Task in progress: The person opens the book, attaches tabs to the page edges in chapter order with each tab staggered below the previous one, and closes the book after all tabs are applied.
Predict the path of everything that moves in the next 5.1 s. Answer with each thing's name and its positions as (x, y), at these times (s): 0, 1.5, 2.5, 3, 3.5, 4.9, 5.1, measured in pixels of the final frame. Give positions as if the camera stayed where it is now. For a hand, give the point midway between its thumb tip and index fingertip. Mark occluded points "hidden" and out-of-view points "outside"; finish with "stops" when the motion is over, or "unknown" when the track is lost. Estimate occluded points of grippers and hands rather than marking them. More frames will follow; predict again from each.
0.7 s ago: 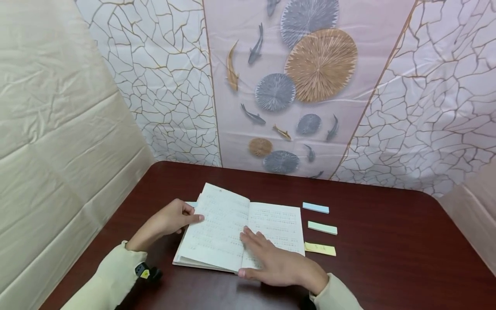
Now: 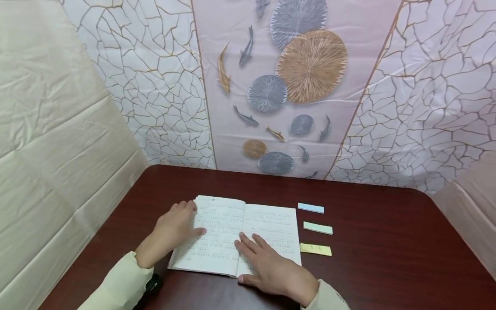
left hand: (206, 222) (239, 237) (240, 238) (240, 238) (240, 237) (200, 224) (202, 217)
right hand: (241, 258) (259, 243) (285, 222) (291, 197) (260, 233) (242, 255) (243, 255)

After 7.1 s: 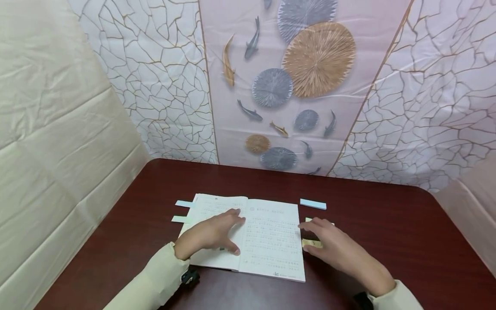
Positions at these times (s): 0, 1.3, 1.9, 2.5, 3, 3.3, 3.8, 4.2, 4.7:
yellow sticky tab pad: (315, 245) (313, 238) (269, 250) (262, 252) (263, 252) (263, 251) (259, 251) (257, 250) (261, 252)
left hand: (247, 234) (246, 233) (247, 234) (256, 245) (258, 249) (258, 250) (257, 249) (258, 251) (260, 251)
right hand: (305, 237) (310, 241) (271, 249) (264, 252) (264, 251) (269, 248) (268, 251) (263, 252) (271, 249)

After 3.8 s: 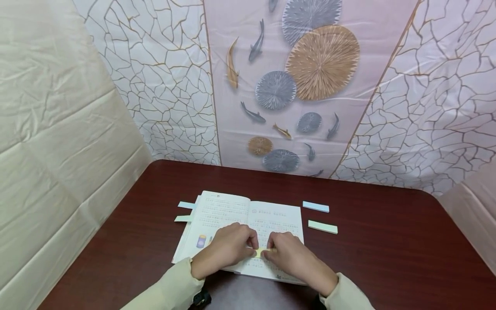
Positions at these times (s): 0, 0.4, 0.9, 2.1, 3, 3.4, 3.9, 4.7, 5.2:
yellow sticky tab pad: (261, 253) (260, 252) (263, 254) (276, 253) (276, 253) (276, 253) (269, 253) (332, 244) (348, 257)
yellow sticky tab with writing: hidden (262, 250) (266, 248) (307, 251) (314, 251) (309, 252) (317, 254) stops
left hand: (259, 252) (260, 253) (263, 254) (280, 265) (281, 264) (281, 265) (269, 252) (261, 255) (250, 254)
right hand: (270, 253) (266, 254) (273, 251) (310, 254) (312, 250) (310, 248) (277, 252) (333, 246) (344, 256)

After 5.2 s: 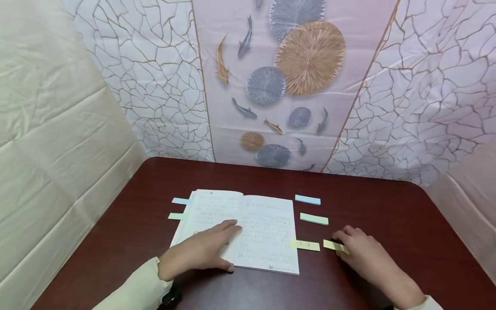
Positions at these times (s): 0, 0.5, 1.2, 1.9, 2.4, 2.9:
children's paperback book: (238, 232) (238, 232) (239, 228) (253, 228) (268, 232) (266, 232)
left hand: (243, 246) (227, 248) (198, 234) (243, 231) (279, 248) unknown
right hand: (334, 246) (290, 267) (290, 267) (283, 250) (296, 238) unknown

